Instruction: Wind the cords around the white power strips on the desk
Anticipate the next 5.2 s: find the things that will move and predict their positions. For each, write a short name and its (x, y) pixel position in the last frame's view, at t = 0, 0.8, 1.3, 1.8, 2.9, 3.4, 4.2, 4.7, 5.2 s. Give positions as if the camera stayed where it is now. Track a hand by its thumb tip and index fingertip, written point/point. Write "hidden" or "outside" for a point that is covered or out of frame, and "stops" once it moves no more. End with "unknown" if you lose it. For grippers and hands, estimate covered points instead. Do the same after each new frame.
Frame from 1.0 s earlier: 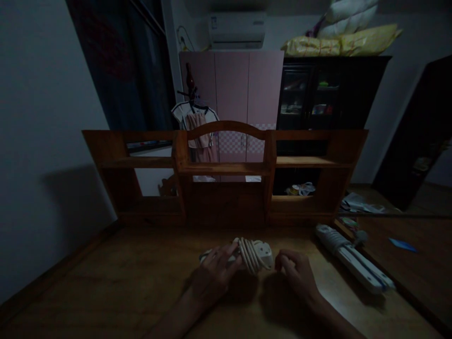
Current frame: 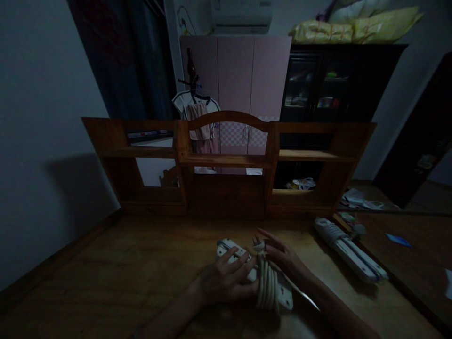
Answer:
white power strip with cord: (253, 273) (234, 241) (229, 236) (231, 237) (227, 250) (238, 287) (220, 238) (224, 273) (228, 250)
left hand: (247, 283)/(258, 282) (224, 252)/(237, 236) (225, 243)/(227, 223) (225, 245)/(233, 225) (226, 241)/(228, 223) (236, 281)/(245, 245) (217, 230)/(226, 232) (221, 262)/(240, 258) (225, 241)/(232, 233)
right hand: (267, 248)/(261, 232) (273, 243)/(275, 230) (277, 238)/(280, 231) (289, 234)/(287, 230) (266, 251)/(260, 231) (271, 254)/(265, 243) (267, 252)/(260, 247) (267, 260)/(259, 257) (291, 236)/(290, 235)

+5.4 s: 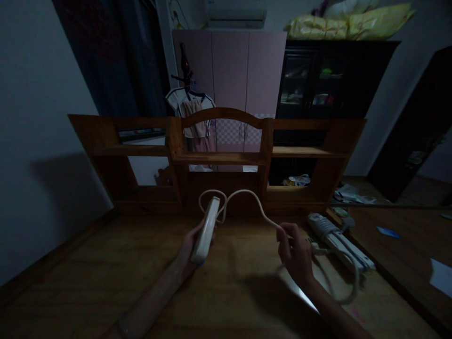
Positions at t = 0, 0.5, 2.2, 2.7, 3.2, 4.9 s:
white power strip with cord: (207, 230) (206, 230) (196, 263) (201, 252) (204, 248) (216, 281)
left hand: (206, 224)/(213, 224) (205, 221)/(216, 226) (208, 235)/(223, 247) (213, 232)/(225, 238) (209, 222)/(227, 229) (222, 259)/(237, 262)
right hand: (280, 233)/(279, 233) (261, 243)/(255, 238) (303, 136)/(294, 146) (295, 197)/(291, 202) (290, 213)/(298, 200) (257, 241)/(245, 230)

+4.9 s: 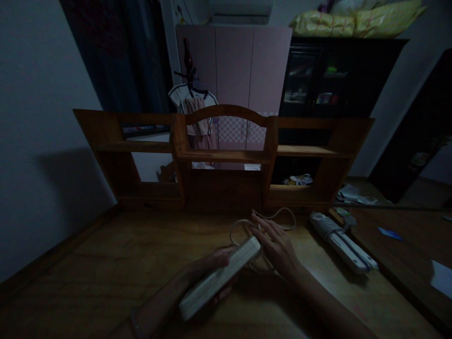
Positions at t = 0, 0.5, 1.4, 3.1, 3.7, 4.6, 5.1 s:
white power strip with cord: (221, 277) (198, 237) (211, 246) (220, 268) (212, 257) (212, 262) (208, 250)
left hand: (227, 256)/(241, 260) (199, 216)/(218, 216) (214, 222)/(227, 223) (226, 234)/(242, 257) (215, 223)/(231, 243) (218, 224)/(232, 249) (215, 220)/(226, 235)
right hand: (261, 239)/(250, 228) (268, 234)/(260, 229) (271, 233)/(276, 239) (234, 235)/(230, 238) (246, 242)/(247, 242) (248, 248)/(246, 245) (247, 246)/(247, 249)

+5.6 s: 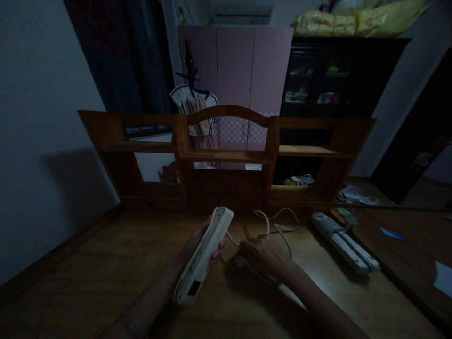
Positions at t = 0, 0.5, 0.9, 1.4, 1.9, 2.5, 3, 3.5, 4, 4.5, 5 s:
white power strip with cord: (205, 255) (205, 249) (215, 245) (225, 236) (224, 244) (223, 244) (222, 247) (224, 248) (252, 269) (220, 246) (217, 247)
left hand: (213, 218)/(225, 234) (213, 221)/(226, 228) (225, 228)/(226, 219) (235, 236)/(233, 221) (228, 255)/(244, 231) (227, 255)/(242, 232) (226, 256)/(242, 234) (233, 257)/(248, 237) (252, 284)/(259, 258) (228, 226)/(227, 226) (229, 229)/(228, 224)
right hand: (246, 253)/(246, 253) (256, 238)/(257, 242) (253, 241)/(257, 245) (245, 249)/(249, 252) (250, 245)/(259, 250) (252, 238)/(257, 235) (254, 240)/(252, 235) (253, 250)/(254, 248) (258, 237)/(262, 236) (250, 237)/(255, 239) (257, 230)/(261, 233)

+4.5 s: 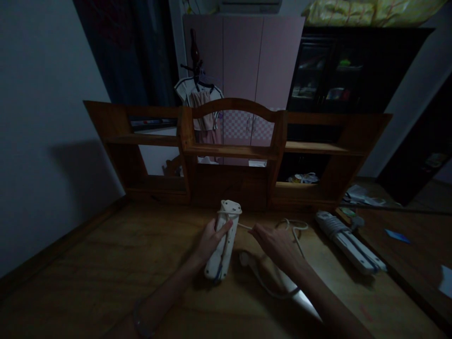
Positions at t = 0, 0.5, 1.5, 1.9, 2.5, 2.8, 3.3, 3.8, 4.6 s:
white power strip with cord: (223, 240) (221, 241) (214, 222) (223, 225) (228, 238) (231, 239) (231, 240) (232, 240) (239, 249)
left hand: (231, 221)/(231, 221) (232, 224)/(232, 219) (223, 216)/(214, 204) (229, 226)/(226, 205) (231, 242)/(242, 219) (237, 245)/(245, 223) (239, 245)/(246, 226) (236, 245)/(246, 228) (245, 259)/(257, 250)
right hand: (254, 233)/(258, 235) (261, 226)/(265, 230) (250, 239)/(255, 242) (251, 241)/(256, 247) (253, 246)/(264, 244) (255, 250)/(259, 222) (252, 246)/(252, 221) (251, 247)/(250, 225) (260, 260)/(261, 244)

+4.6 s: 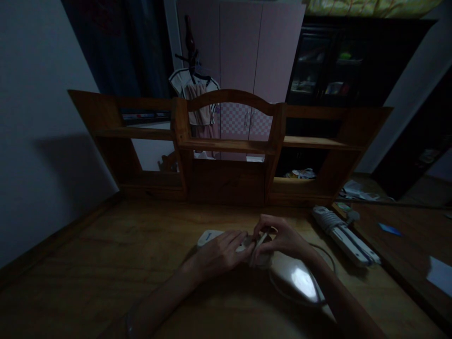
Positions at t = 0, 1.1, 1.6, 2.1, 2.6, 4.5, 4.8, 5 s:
white power strip with cord: (235, 245) (209, 215) (199, 207) (209, 217) (237, 235) (186, 209) (187, 209) (194, 214)
left hand: (242, 254)/(254, 246) (217, 210)/(205, 197) (208, 204)/(191, 192) unknown
right hand: (257, 256)/(258, 239) (247, 230)/(250, 234) (245, 222)/(247, 225) (218, 223)/(218, 226) (225, 224)/(231, 219) (241, 198)/(242, 203) (231, 209)/(238, 213) (230, 213)/(233, 219)

